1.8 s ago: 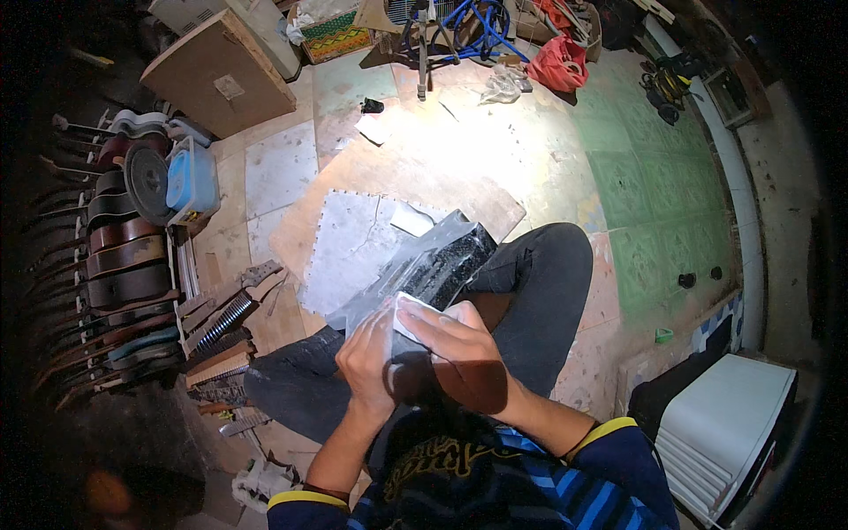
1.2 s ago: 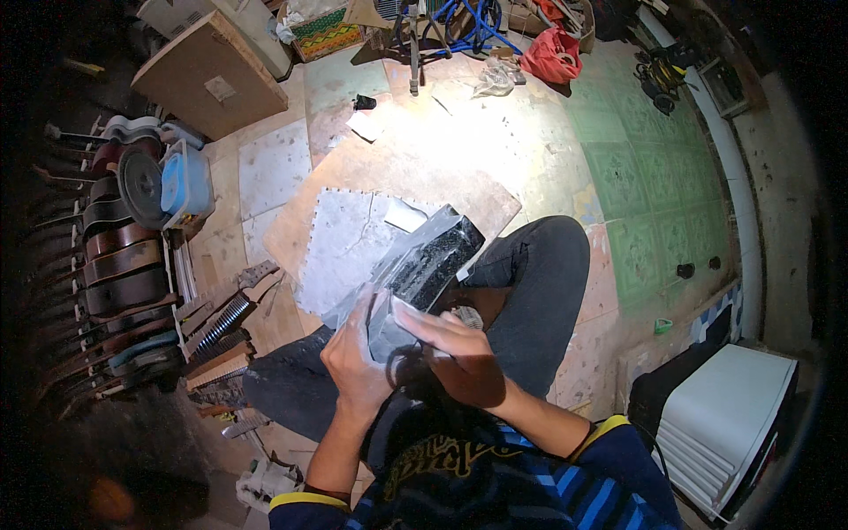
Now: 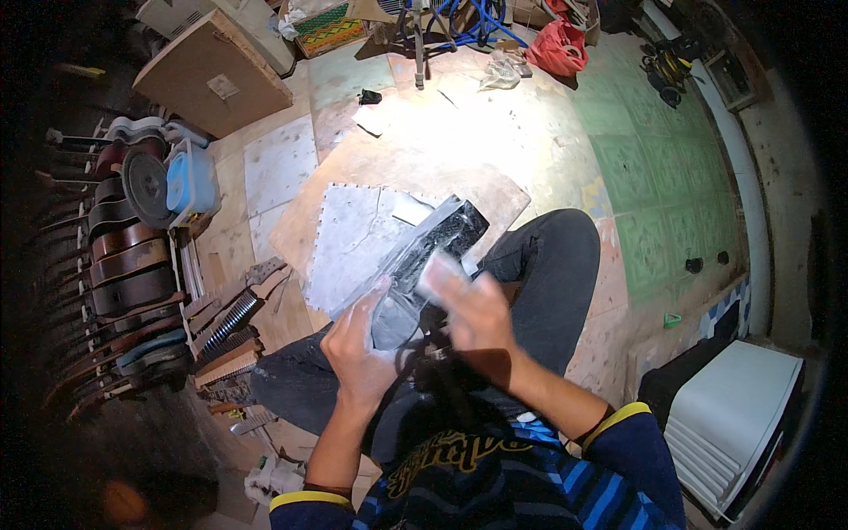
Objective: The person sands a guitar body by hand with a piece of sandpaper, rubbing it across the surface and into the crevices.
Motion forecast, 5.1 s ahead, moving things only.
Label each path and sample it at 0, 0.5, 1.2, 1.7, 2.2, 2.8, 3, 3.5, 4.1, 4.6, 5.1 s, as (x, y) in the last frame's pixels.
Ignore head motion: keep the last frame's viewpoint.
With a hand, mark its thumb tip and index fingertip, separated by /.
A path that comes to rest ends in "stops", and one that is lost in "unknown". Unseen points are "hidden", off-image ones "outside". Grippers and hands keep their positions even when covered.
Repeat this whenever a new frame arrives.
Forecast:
dusty black guitar body: (413, 269) (408, 264) (388, 231) (373, 228) (381, 239) (384, 252) (386, 251) (388, 246) (403, 255) (398, 259) (394, 264)
folded piece of sandpaper: (439, 274) (421, 291) (386, 250) (380, 240) (392, 246) (404, 250) (411, 263) (403, 288) (421, 258) (411, 285) (407, 285)
left hand: (415, 323)/(380, 285) (404, 321)/(373, 273) (363, 272)/(332, 238) (354, 270)/(323, 231) (367, 284)/(334, 244) (372, 296)/(340, 256) (372, 297)/(338, 259) (371, 297)/(335, 256) (392, 295)/(377, 272) (396, 305)/(378, 280) (396, 312)/(375, 285)
right hand: (452, 304)/(427, 283) (436, 323)/(405, 300) (391, 279)/(377, 236) (400, 275)/(368, 239) (419, 275)/(382, 246) (432, 273)/(403, 223) (432, 292)/(409, 238) (435, 313)/(403, 251) (445, 288)/(413, 257) (435, 317)/(404, 283) (433, 319)/(393, 290)

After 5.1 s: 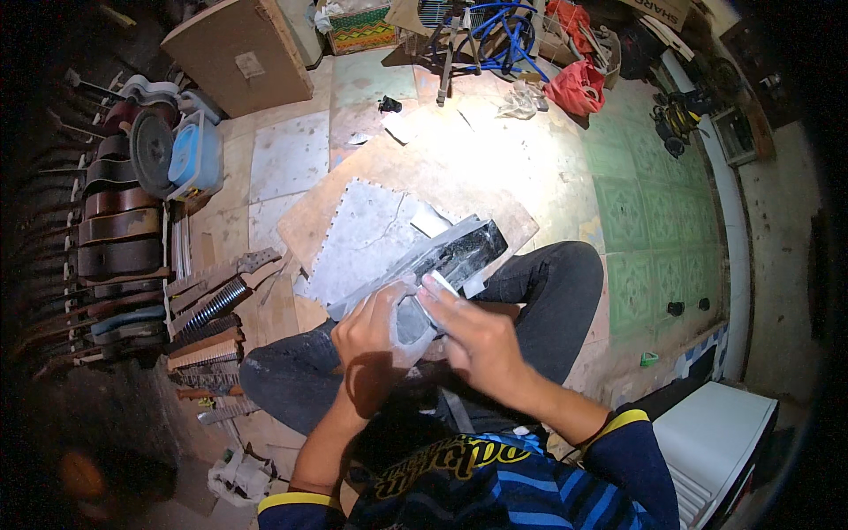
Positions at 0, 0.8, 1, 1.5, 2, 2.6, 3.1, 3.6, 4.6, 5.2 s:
folded piece of sandpaper: (435, 291) (444, 271) (433, 282) (438, 277) (441, 277) (470, 282) (451, 285) (448, 286) (490, 280) (495, 326)
left hand: (419, 317)/(406, 287) (416, 303)/(397, 274) (416, 304)/(395, 273) (414, 304)/(395, 278) (414, 304)/(391, 275) (413, 304)/(391, 274) (414, 309)/(393, 280) (411, 310)/(394, 284) (414, 299)/(391, 268) (417, 310)/(394, 279)
right hand: (453, 328)/(423, 294) (459, 293)/(441, 248) (456, 316)/(430, 276) (454, 298)/(438, 254) (457, 296)/(441, 256) (478, 312)/(465, 271) (456, 324)/(437, 290) (460, 323)/(441, 284) (500, 312)/(484, 274) (489, 314)/(484, 292)

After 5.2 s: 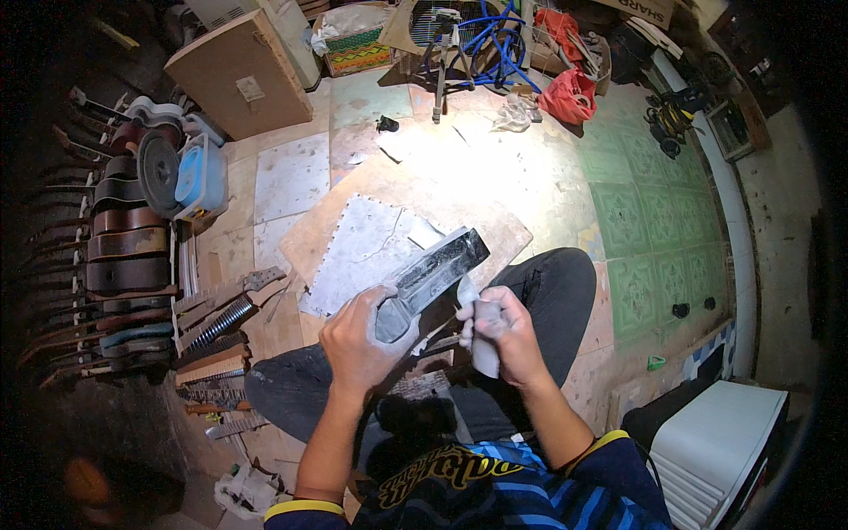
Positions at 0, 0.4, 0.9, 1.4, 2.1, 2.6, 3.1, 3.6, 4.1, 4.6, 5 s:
folded piece of sandpaper: (485, 331) (451, 290) (438, 307) (431, 321) (430, 317) (449, 294) (446, 292) (434, 306) (427, 317) stops
left hand: (409, 319)/(384, 289) (411, 323)/(387, 295) (413, 328)/(392, 303) stops
right hand: (478, 320)/(473, 300) (456, 319)/(446, 289) (446, 336)/(434, 309) (445, 341)/(433, 317) (448, 337)/(433, 311) (451, 330)/(438, 303) (445, 334)/(433, 306) (444, 341)/(429, 315) stops

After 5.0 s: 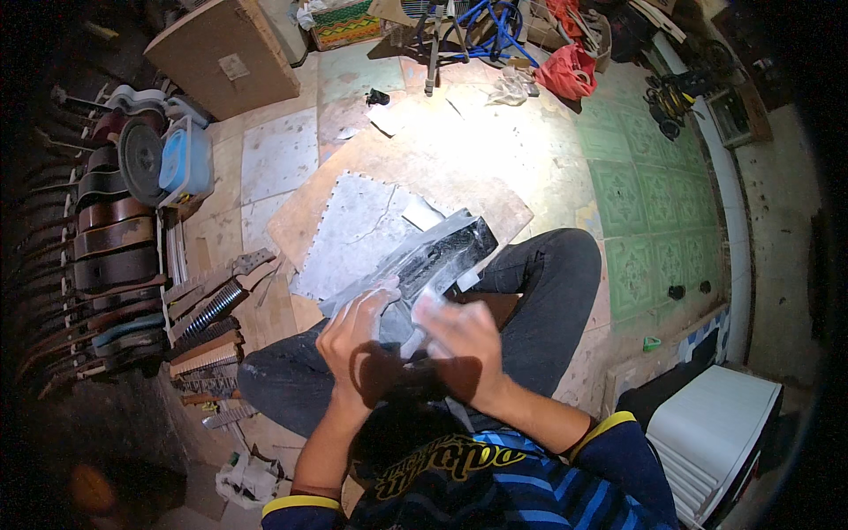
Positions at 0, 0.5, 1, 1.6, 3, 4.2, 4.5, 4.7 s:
folded piece of sandpaper: (427, 305) (430, 307) (433, 305) (432, 303) (424, 307) (425, 312) (444, 286) (432, 303)
right hand: (441, 332)/(424, 306) (446, 330)/(432, 298) (450, 324)/(438, 294) (439, 330)/(424, 305) (441, 322)/(422, 298) (446, 323)/(425, 299) (451, 314)/(432, 289) (447, 319)/(427, 297)

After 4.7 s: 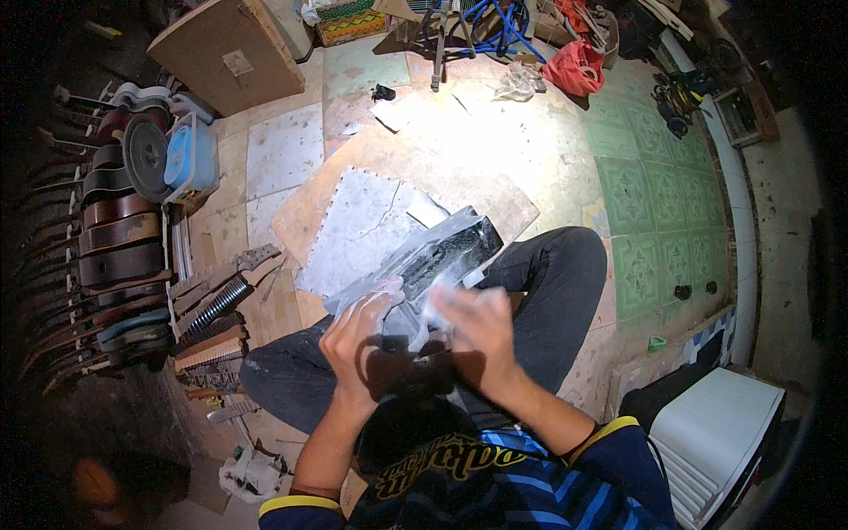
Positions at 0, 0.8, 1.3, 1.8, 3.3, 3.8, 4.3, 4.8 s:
folded piece of sandpaper: (439, 301) (447, 281) (442, 267) (439, 266) (439, 268) (431, 277) (422, 286) (455, 305)
left hand: (398, 321)/(391, 294) (406, 320)/(387, 294) (415, 313)/(377, 280) (407, 309)/(379, 280) (403, 303)/(378, 276) (401, 304)/(378, 277) (404, 303)/(379, 276) (407, 297)/(377, 269)
right hand: (453, 318)/(433, 294) (458, 320)/(438, 291) (462, 305)/(439, 268) (465, 310)/(442, 271) (453, 318)/(429, 277) (447, 311)/(423, 278) (448, 313)/(419, 278) (469, 324)/(446, 253)

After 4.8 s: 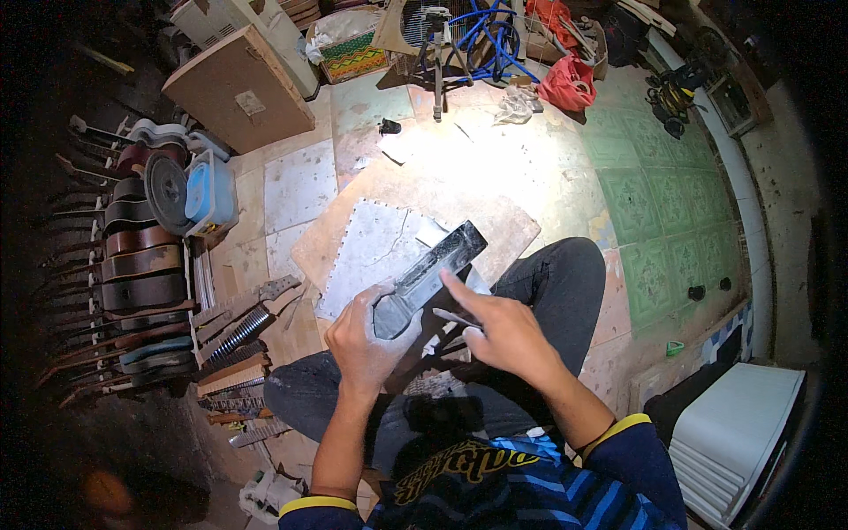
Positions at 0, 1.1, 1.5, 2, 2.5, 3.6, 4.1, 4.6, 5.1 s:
dusty black guitar body: (423, 276) (426, 281) (425, 282) (426, 285) (425, 286) (429, 305) stops
folded piece of sandpaper: (457, 317) (449, 338) (453, 335) (485, 304) (478, 287) (498, 325) (493, 333) (488, 335) (494, 320)
left hand: (413, 312)/(385, 287) (417, 321)/(386, 293) (417, 322)/(388, 295) (419, 323)/(390, 299) (420, 323)/(393, 300) (452, 367)/(437, 340) stops
right hand: (472, 334)/(446, 270) (465, 346)/(438, 293) (468, 350)/(439, 297) (485, 318)/(472, 294) (486, 314)/(480, 287) (478, 325)/(484, 330) (472, 331)/(484, 341) (468, 326)/(478, 332) (468, 320)/(487, 330)

